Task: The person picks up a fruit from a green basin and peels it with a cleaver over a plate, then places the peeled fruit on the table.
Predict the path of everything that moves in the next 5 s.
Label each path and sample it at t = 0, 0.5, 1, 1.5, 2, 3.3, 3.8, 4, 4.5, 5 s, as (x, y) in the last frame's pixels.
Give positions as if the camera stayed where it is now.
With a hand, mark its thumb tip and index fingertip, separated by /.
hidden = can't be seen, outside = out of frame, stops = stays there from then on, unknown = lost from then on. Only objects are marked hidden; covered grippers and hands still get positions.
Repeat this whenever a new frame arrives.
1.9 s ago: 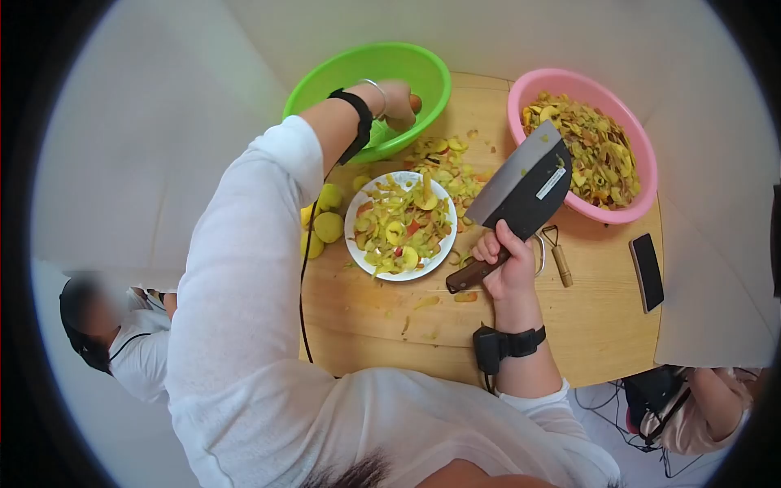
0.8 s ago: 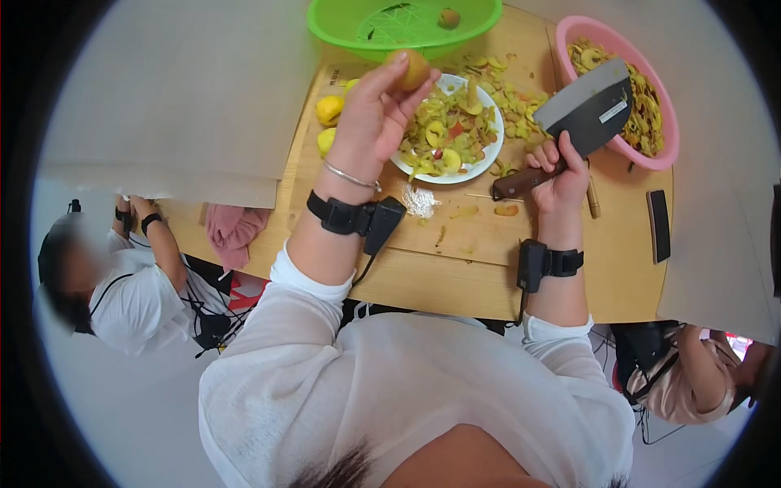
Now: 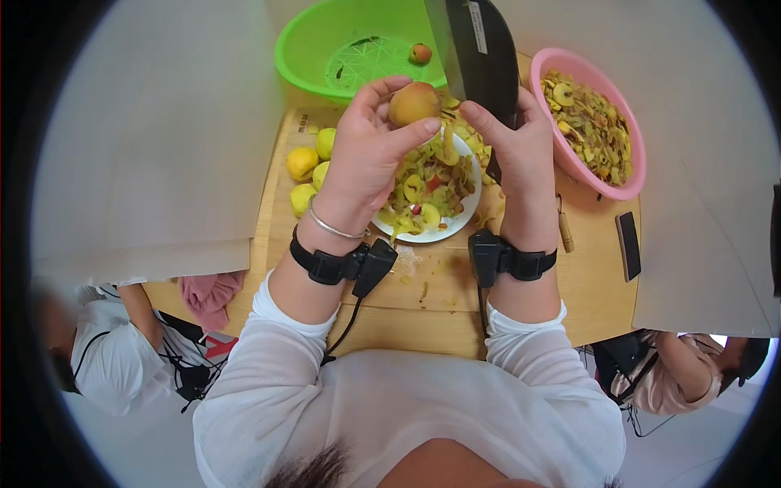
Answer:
black cleaver with wooden handle: (481, 61) (503, 72) (480, 78) (494, 71) (444, 116) (388, 163) (396, 155) (398, 154) (413, 144) (400, 150)
round yellow-red fruit: (415, 106) (420, 119) (429, 126) (389, 111) (382, 104) (388, 107) (388, 105) (389, 105) (386, 103) (384, 99)
left hand: (434, 119)/(413, 84) (442, 134)/(423, 94) (444, 148)/(435, 104) (377, 76)/(398, 95) (360, 77)/(390, 83) (399, 124)/(389, 83) (394, 127)/(392, 82) (385, 118)/(380, 82) (360, 81)/(389, 89) (355, 81)/(391, 83)
right hand: (461, 105)/(480, 94) (477, 119)/(496, 103) (456, 127)/(472, 107) (472, 121)/(487, 104) (475, 142)/(482, 117) (442, 165)/(437, 135) (438, 161)/(446, 135) (441, 160)/(449, 134) (453, 148)/(458, 132) (448, 152)/(452, 135)

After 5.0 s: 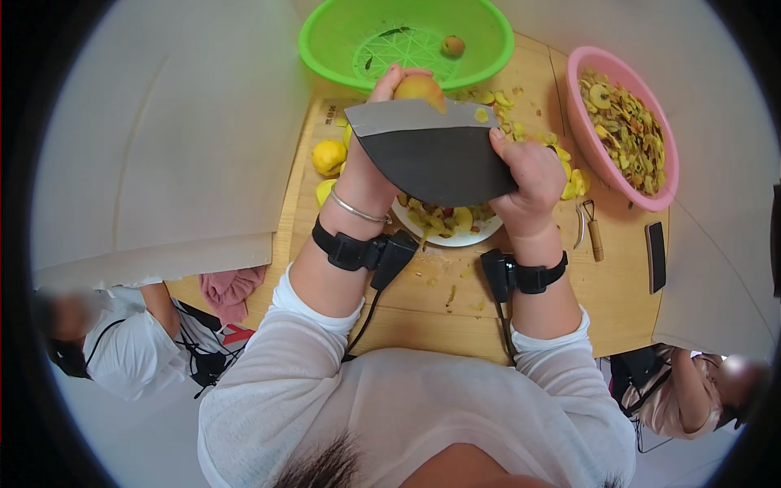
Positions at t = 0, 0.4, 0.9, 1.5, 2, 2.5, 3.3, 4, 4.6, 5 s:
black cleaver with wooden handle: (434, 150) (432, 152) (442, 146) (453, 139) (442, 144) (457, 133) (446, 149) (505, 103) (432, 156) (420, 168)
left hand: (387, 74)/(427, 77) (401, 96)/(415, 86) (377, 73)/(408, 80) (386, 74)/(405, 81) (390, 71)/(416, 77) (385, 71)/(415, 77) (403, 79)/(422, 79) (402, 74)/(436, 82) (395, 101)/(422, 90) (419, 121)/(428, 80)
right hand: (485, 154)/(491, 138) (481, 156)/(489, 137) (486, 153)/(496, 137) (495, 146)/(503, 135) (493, 150)/(499, 137) (498, 148)/(506, 132) (490, 155)/(502, 137) (519, 140)/(529, 124) (473, 165)/(491, 137) (476, 174)/(480, 143)

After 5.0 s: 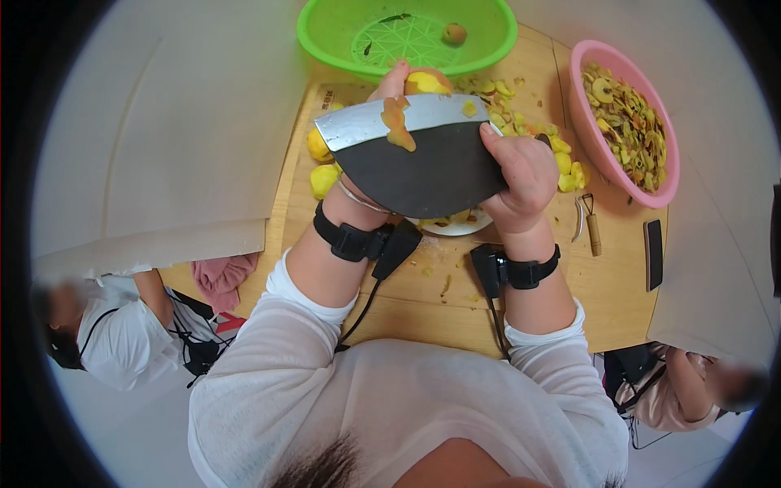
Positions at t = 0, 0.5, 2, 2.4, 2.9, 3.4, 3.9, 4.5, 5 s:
black cleaver with wooden handle: (417, 154) (424, 152) (437, 139) (423, 152) (419, 155) (428, 145) (447, 135) (457, 124) (485, 107)
left hand: (417, 104)/(428, 64) (417, 97)/(415, 75) (381, 49)/(428, 70) (415, 89)/(415, 61) (434, 106)/(411, 56) (390, 60)/(419, 73) (387, 54)/(427, 75) (395, 68)/(422, 69) (390, 58)/(426, 66)
right hand: (475, 162)/(480, 129) (474, 155)/(484, 130) (478, 147)/(496, 124) (479, 157)/(487, 128) (475, 157)/(488, 133) (476, 151)/(491, 129) (487, 141)/(504, 125) (490, 141)/(503, 125) (508, 127)/(518, 118)

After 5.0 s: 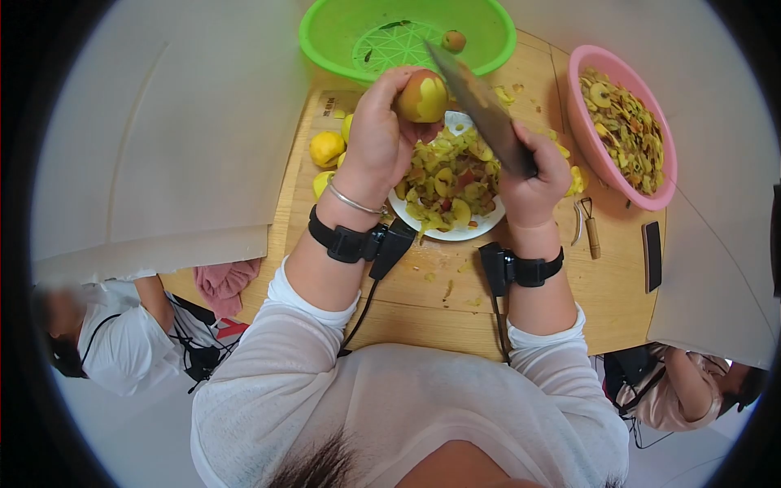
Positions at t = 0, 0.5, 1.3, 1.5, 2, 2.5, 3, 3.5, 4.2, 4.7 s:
black cleaver with wooden handle: (486, 115) (429, 152) (452, 135) (481, 111) (440, 142) (451, 137) (496, 97) (512, 93) (427, 153) (422, 154)
left hand: (394, 67)/(428, 74) (417, 84)/(417, 57) (403, 74)/(425, 78) (408, 62)/(431, 74) (400, 65)/(432, 76) (396, 65)/(425, 77) (395, 67)/(436, 76) (393, 56)/(441, 75) (415, 91)/(428, 71) (424, 99)/(426, 73)
right hand: (508, 134)/(518, 125) (478, 157)/(492, 138) (485, 149)/(500, 133) (506, 140)/(512, 126) (484, 151)/(496, 135) (490, 147)/(499, 135) (514, 144)/(518, 124) (519, 138)/(531, 120) (478, 157)/(488, 129) (472, 167)/(482, 133)

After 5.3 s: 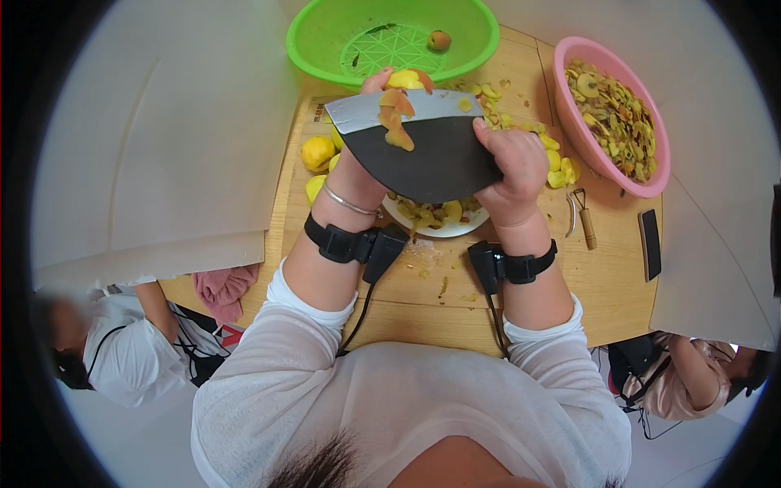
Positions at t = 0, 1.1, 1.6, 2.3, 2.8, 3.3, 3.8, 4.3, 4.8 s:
black cleaver with wooden handle: (419, 144) (475, 100) (409, 152) (414, 150) (425, 145) (431, 139) (460, 110) (438, 133) (414, 154)
left hand: (376, 101)/(396, 69) (380, 60)/(433, 79) (389, 85)/(417, 86) (388, 66)/(418, 78) (395, 72)/(422, 75) (392, 69)/(411, 72) (387, 66)/(421, 85) (381, 60)/(423, 79) (391, 63)/(424, 83)
right hand: (459, 152)/(472, 128) (498, 139)/(500, 117) (464, 155)/(469, 132) (462, 155)/(474, 130) (469, 146)/(481, 130) (474, 146)/(485, 127) (493, 131)/(501, 120) (475, 145)/(489, 125) (465, 154)/(477, 134)

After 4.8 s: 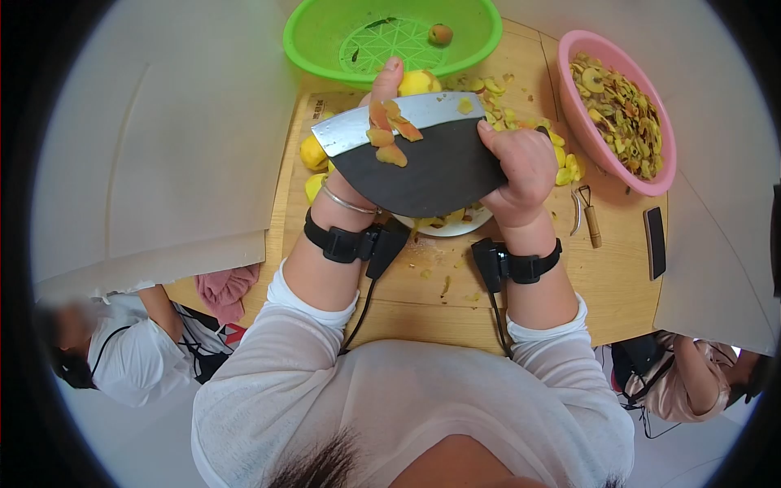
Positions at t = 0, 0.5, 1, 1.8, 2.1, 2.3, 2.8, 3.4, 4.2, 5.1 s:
black cleaver with wooden handle: (414, 152) (433, 136) (439, 138) (471, 106) (421, 143) (417, 148) (418, 149) (429, 139) (480, 102) (436, 129)
left hand: (387, 59)/(423, 79) (384, 59)/(414, 67) (381, 62)/(415, 71) (382, 61)/(424, 63) (378, 62)/(425, 73) (384, 63)/(421, 77) (390, 60)/(429, 79) (392, 64)/(427, 78) (388, 65)/(419, 66) (390, 75)/(418, 72)
right hand: (466, 152)/(478, 131) (479, 141)/(490, 125) (481, 141)/(493, 125) (500, 126)/(507, 115) (466, 151)/(484, 128) (461, 155)/(482, 129) (461, 156)/(481, 128) (472, 146)/(490, 123) (497, 130)/(512, 113) (480, 139)/(492, 121)

